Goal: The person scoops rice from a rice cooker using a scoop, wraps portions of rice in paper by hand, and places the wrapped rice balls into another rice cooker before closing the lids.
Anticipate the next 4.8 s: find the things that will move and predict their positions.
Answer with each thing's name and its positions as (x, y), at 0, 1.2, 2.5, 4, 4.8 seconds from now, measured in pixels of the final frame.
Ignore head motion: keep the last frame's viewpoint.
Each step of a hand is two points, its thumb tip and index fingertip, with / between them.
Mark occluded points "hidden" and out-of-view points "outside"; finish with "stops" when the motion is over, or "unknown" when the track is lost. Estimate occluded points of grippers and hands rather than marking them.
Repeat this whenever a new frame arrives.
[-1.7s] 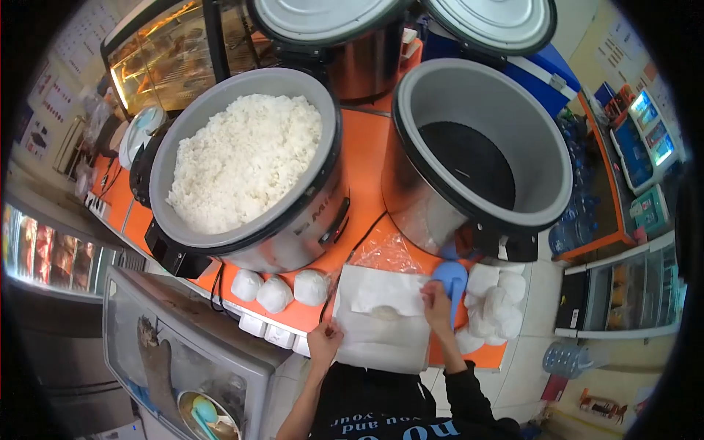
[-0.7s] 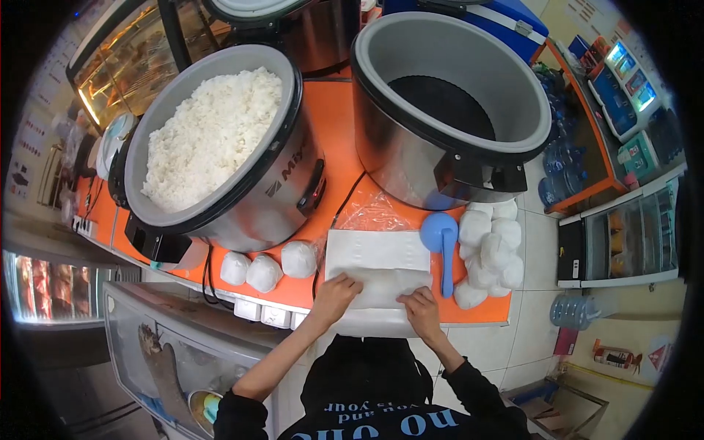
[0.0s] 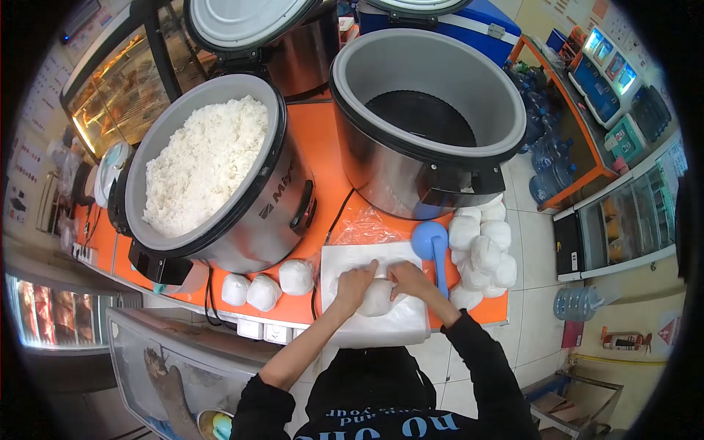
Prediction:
blue plastic rice scoop: (432, 245) (432, 245) (195, 126) (377, 222) (409, 276)
paper-wrapped rice ball: (376, 296) (378, 304) (331, 220) stops
left hand: (362, 282)/(368, 269) (366, 307)/(364, 301) (154, 270)/(149, 264) (177, 308)/(159, 303) (355, 323)/(347, 282)
right hand: (392, 297)/(393, 280) (389, 283)/(369, 290) (175, 126)/(161, 111) (319, 252)/(315, 251) (405, 287)/(423, 270)

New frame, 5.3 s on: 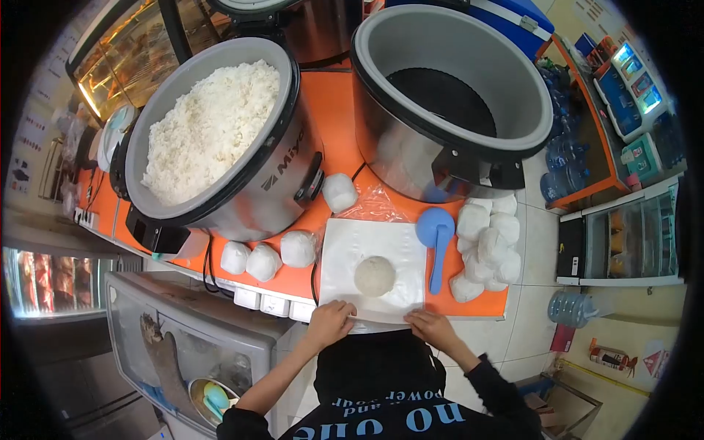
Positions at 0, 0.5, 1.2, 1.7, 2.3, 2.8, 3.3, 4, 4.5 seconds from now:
paper-wrapped rice ball: (374, 276) (375, 277) (374, 277) (375, 273) (373, 267) (377, 274) (377, 282) (375, 277) (388, 308)
left hand: (349, 324)/(350, 315) (389, 337)/(387, 322) (380, 324)/(378, 315) (329, 268)/(331, 262) (345, 267)/(328, 245) (382, 288)/(352, 277) (352, 296)/(358, 286) (358, 284)/(357, 275) (383, 315)/(382, 297)
right hand: (411, 330)/(407, 318) (411, 326)/(414, 323) (409, 331)/(416, 321) (415, 274)/(421, 264) (387, 247)/(385, 228) (405, 293)/(397, 287) (404, 299)/(402, 294) (391, 287)/(395, 273) (394, 281)/(375, 292)

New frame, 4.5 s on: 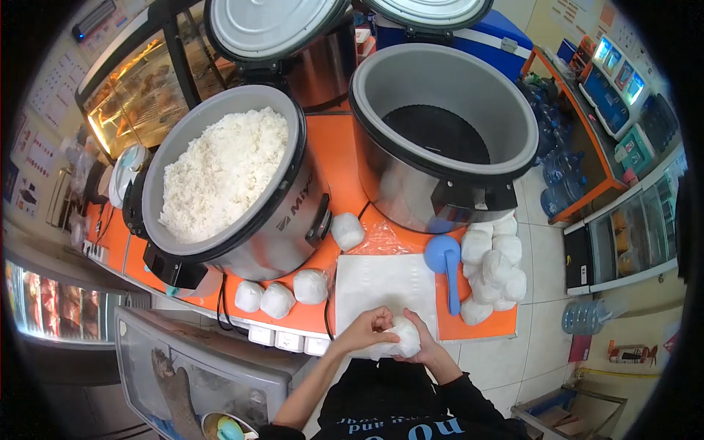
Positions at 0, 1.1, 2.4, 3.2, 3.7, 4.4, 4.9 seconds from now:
blue plastic rice scoop: (444, 260) (434, 253) (231, 198) (431, 296) (393, 315) (445, 258) (445, 258)
paper-wrapped rice ball: (400, 337) (383, 239) stops
left hand: (396, 342)/(394, 326) (247, 307)/(233, 307) (173, 272)/(180, 269) (310, 333)/(296, 314) (354, 328)/(356, 280) (372, 350)/(374, 341) (371, 349)/(373, 342)
right hand: (405, 310)/(387, 322) (437, 274)/(449, 248) (195, 197)/(208, 205) (420, 312)/(424, 296) (386, 326)/(391, 309) (420, 356)/(412, 348) (421, 355)/(417, 347)

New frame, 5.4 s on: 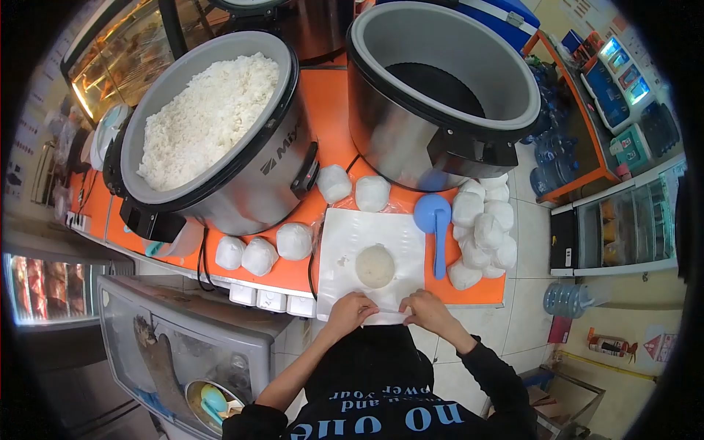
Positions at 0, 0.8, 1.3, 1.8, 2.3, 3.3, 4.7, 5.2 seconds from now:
paper-wrapped rice ball: (375, 266) (376, 266) (376, 268) (374, 263) (374, 267) (376, 271) (320, 215) (318, 212)
left hand: (377, 314)/(373, 309) (335, 295)/(329, 294) (342, 289)/(330, 285) (353, 263)/(337, 255) (382, 273)/(352, 266) (360, 257)/(368, 238) (322, 254)/(305, 244) (329, 253)/(317, 244)
right hand: (406, 321)/(404, 310) (405, 266)/(400, 261) (413, 242)/(410, 236) (404, 244)/(387, 220) (402, 279)/(395, 272) (392, 269)/(393, 254) (317, 218)/(334, 192) (445, 241)/(455, 212)

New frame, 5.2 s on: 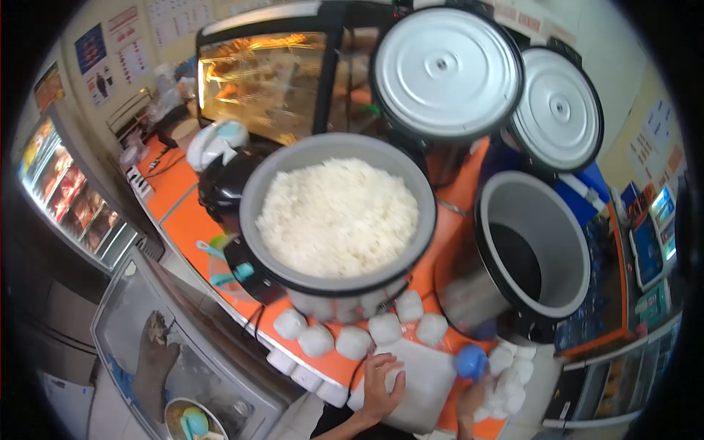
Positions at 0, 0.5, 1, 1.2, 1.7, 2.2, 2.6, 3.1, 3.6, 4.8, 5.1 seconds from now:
blue plastic rice scoop: (472, 364) (369, 160) (360, 214) (335, 251) (318, 231) (447, 384) (404, 386) (468, 362) (466, 370) stops
left hand: (402, 373)/(399, 364) (265, 284)/(259, 287) (267, 290)/(259, 296) (268, 291)/(260, 296) (260, 284)/(255, 288) (370, 395)/(374, 364) (382, 395)/(403, 356) (369, 422)/(384, 413) (376, 414)/(390, 408) (368, 398)/(375, 388) (380, 379)/(385, 374)
right hand: (475, 382)/(492, 363) (368, 152)/(370, 146) (344, 205)/(346, 193) (304, 241)/(325, 234) (302, 218)/(317, 229) (429, 401)/(453, 389) (398, 392)/(410, 384) (448, 394)/(470, 380) (423, 434)/(422, 423) (428, 420)/(431, 415) (434, 393)/(439, 389)

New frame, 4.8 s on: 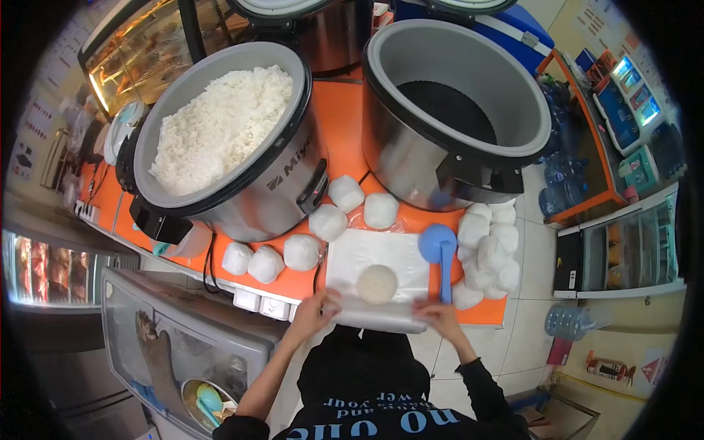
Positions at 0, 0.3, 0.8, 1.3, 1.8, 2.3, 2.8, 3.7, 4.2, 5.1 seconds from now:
paper-wrapped rice ball: (376, 284) (379, 287) (375, 275) (375, 283) (377, 289) (377, 281) (374, 282) (419, 274) (439, 104) (431, 86)
left hand: (336, 310)/(338, 296) (343, 284)/(347, 277) (350, 273)/(339, 258) (384, 293)/(356, 281) (355, 293)/(356, 289) (360, 266)/(365, 249) (356, 277)/(357, 271) (418, 248)/(413, 237) (360, 176)/(350, 156) (504, 429)/(519, 430)
right hand: (414, 318)/(416, 311) (412, 284)/(415, 278) (403, 252)/(400, 236) (403, 280)/(393, 271) (401, 300)/(397, 296) (395, 278)/(394, 261) (390, 286)/(395, 274) (407, 301)/(419, 229) (440, 104)/(422, 90) unknown

